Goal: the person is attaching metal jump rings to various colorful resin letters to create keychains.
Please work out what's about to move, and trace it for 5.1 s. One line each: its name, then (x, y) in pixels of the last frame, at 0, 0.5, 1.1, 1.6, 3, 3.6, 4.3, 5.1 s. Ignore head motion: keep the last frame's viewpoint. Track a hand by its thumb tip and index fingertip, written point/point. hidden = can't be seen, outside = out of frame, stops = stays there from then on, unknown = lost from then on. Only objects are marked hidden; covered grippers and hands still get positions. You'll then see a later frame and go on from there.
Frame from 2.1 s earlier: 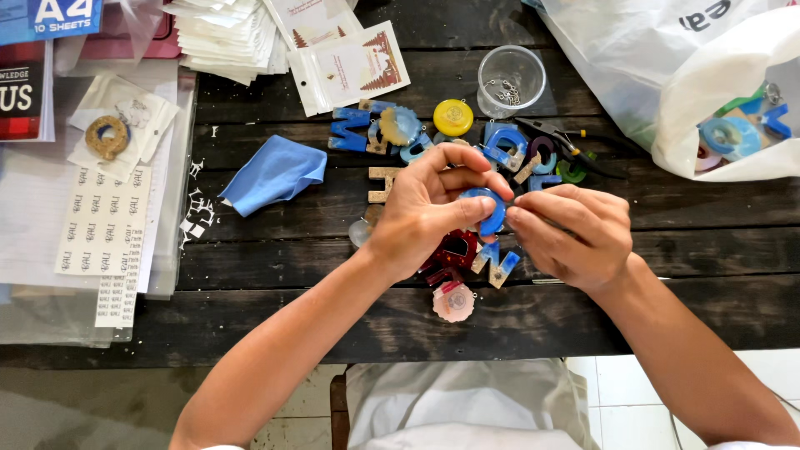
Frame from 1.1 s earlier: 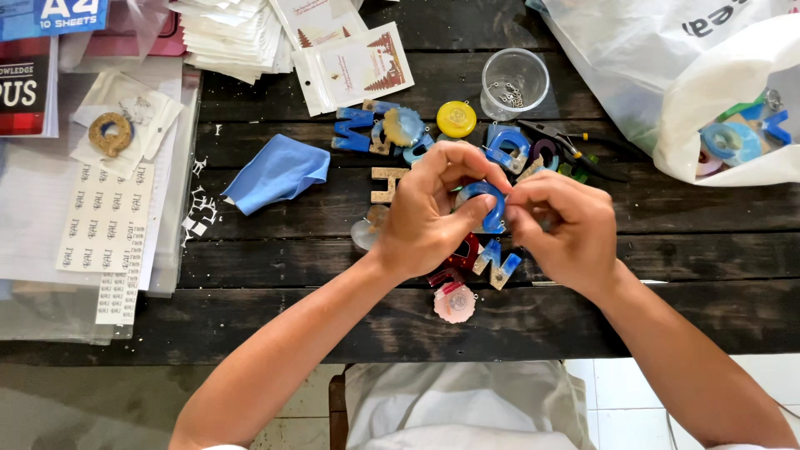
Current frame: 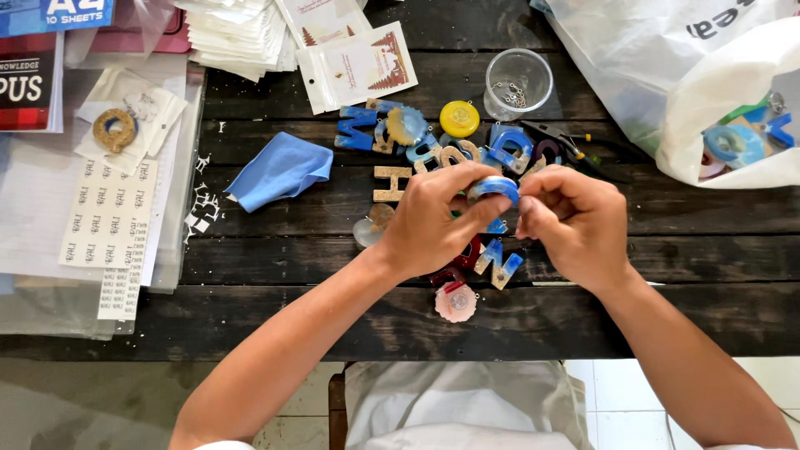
left hand: (502, 201)/(504, 180) (494, 194)/(493, 177) (501, 203)/(508, 199) (498, 201)/(505, 192) (503, 201)/(505, 185) stops

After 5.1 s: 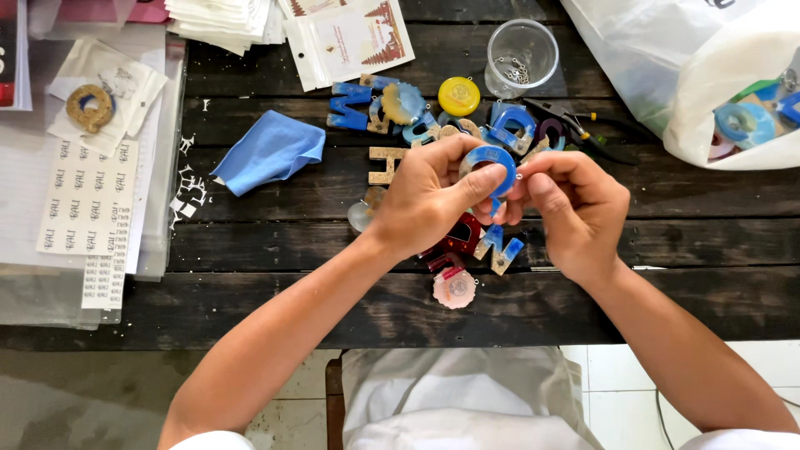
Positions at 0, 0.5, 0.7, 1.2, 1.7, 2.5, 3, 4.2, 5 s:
blue and gold resin letter Q: (488, 171) (493, 179) (495, 180) (497, 184) (490, 173) (479, 173) (476, 167) stops
black and yellow pliers: (580, 127) (580, 127) (580, 127) (580, 127) (580, 127) (588, 137) (612, 149) (523, 173) (519, 172)
left hand: (499, 173)/(506, 164) (506, 180)/(509, 167) (506, 183)/(508, 167) (507, 189)/(512, 171) (497, 172)/(504, 142) (489, 167)/(488, 157) (488, 163)/(481, 150) (497, 176)/(489, 150) (496, 173)/(484, 150)
right hand: (536, 176)/(523, 174) (525, 185)/(525, 185) (526, 184)/(526, 186) (528, 185)/(530, 190) (517, 184)/(517, 178) (581, 162)/(596, 118) (576, 146)/(625, 179) (517, 177)/(541, 195) (513, 180)/(538, 200)

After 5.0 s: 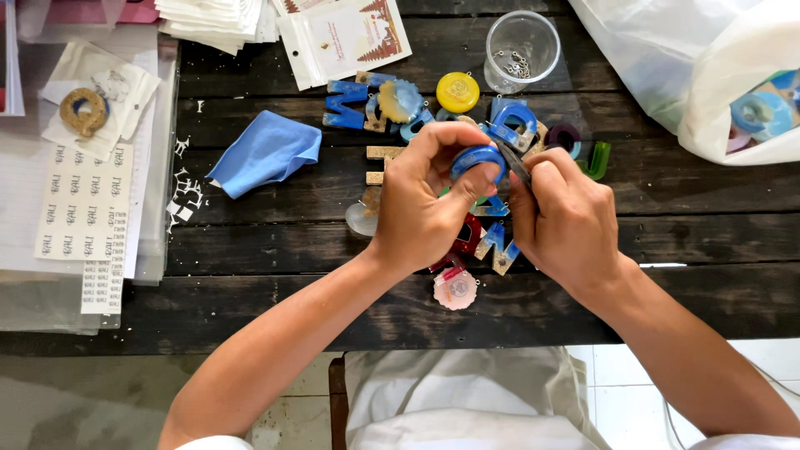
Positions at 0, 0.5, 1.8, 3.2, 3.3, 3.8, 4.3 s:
blue and gold resin letter Q: (478, 165) (475, 157) (455, 159) hidden hidden hidden hidden
black and yellow pliers: (521, 170) (531, 168) (583, 112) (600, 117) stops
green resin letter: (773, 79) (773, 79) (773, 79) outside outside hidden hidden
left hand: (497, 171)/(485, 147) (491, 161)/(480, 136) (466, 156)/(461, 138) (485, 165)/(492, 159) (483, 166)/(493, 158) (480, 167)/(494, 166) (483, 165)/(492, 160)
right hand: (515, 177)/(541, 197) (520, 164)/(537, 180) (579, 123)/(603, 124) (769, 68)/outside (765, 62)/(791, 43) (767, 81)/(772, 49) (756, 69)/(781, 45)

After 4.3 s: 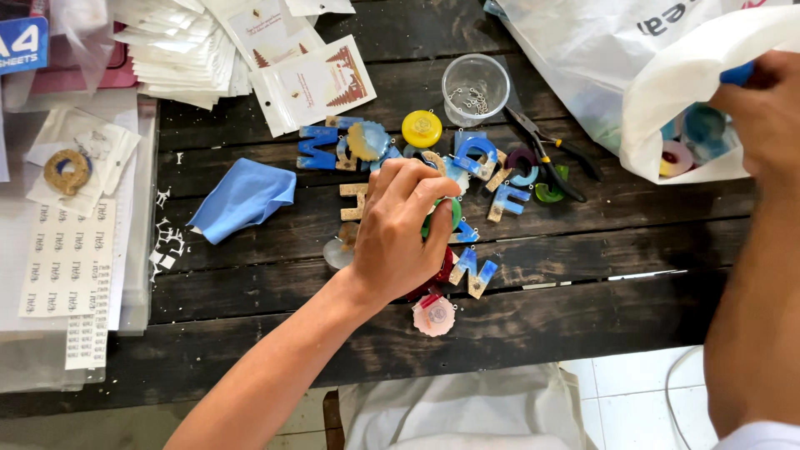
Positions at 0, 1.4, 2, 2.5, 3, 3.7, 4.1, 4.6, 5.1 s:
light blue resin disc: (738, 75) (787, 115) (517, 255) (505, 257) (502, 269) (502, 272) (478, 250) (450, 239) (449, 238)
left hand: (446, 199)/(453, 194) (465, 215)/(470, 210) (497, 259)/(507, 232) (490, 259)/(501, 240) (486, 271)/(498, 259) (486, 277)/(498, 262) (480, 258)/(482, 238) (474, 224)/(476, 223) (471, 218)/(478, 216)
right hand: (696, 89)/(715, 66) (762, 120)/outside (525, 259)/(524, 243) (505, 266)/(505, 239) (478, 92)/(480, 91) (479, 96)/(472, 94) (489, 74)/(496, 79) (508, 210)/(498, 208) (490, 217)/(487, 213)

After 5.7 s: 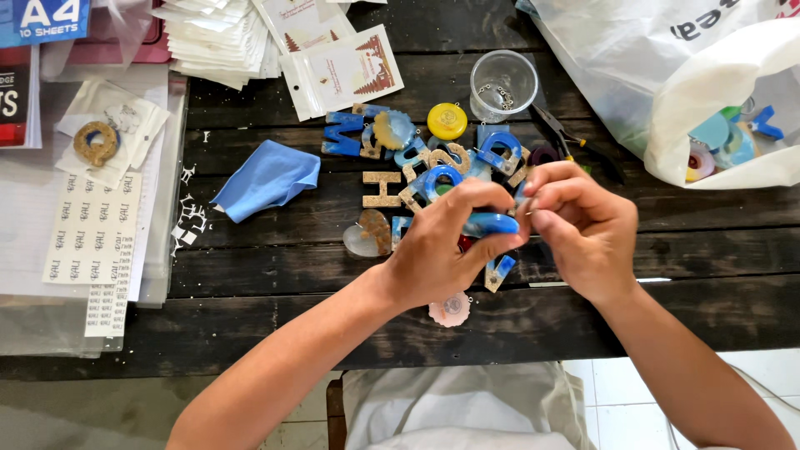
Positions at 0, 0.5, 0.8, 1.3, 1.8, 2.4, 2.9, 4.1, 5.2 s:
light blue resin disc: (491, 225) (494, 222) (493, 221) (496, 218) (483, 211) (485, 200) (501, 212) (494, 204) (474, 209)
small metal eye screw: (526, 212) (523, 224) (519, 222) (516, 216) (507, 222) (509, 205) (522, 212) (519, 206) (500, 219)
left hand: (514, 231)/(516, 200) (520, 234)/(521, 209) (519, 233)/(518, 208) (506, 219)/(514, 206) (487, 218)/(504, 187) (481, 207)/(497, 172) (486, 204)/(526, 193) (504, 212)/(515, 189) (470, 203)/(486, 162)
right hand: (532, 213)/(534, 208) (523, 225)/(531, 218) (520, 225)/(527, 217) (516, 216)/(521, 212) (510, 219)/(516, 213) (513, 217)/(507, 221) (522, 214)/(522, 209) (517, 204)/(519, 202) (505, 222)/(501, 225)

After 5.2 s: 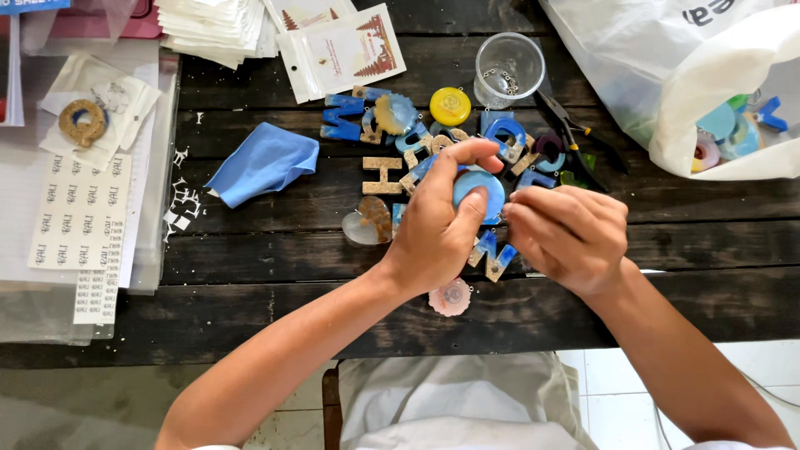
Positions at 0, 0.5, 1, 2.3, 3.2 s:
left hand: (475, 190)/(493, 147) (475, 193)/(489, 150) (482, 189)/(477, 136) (475, 188)/(479, 142) (480, 184)/(482, 134)

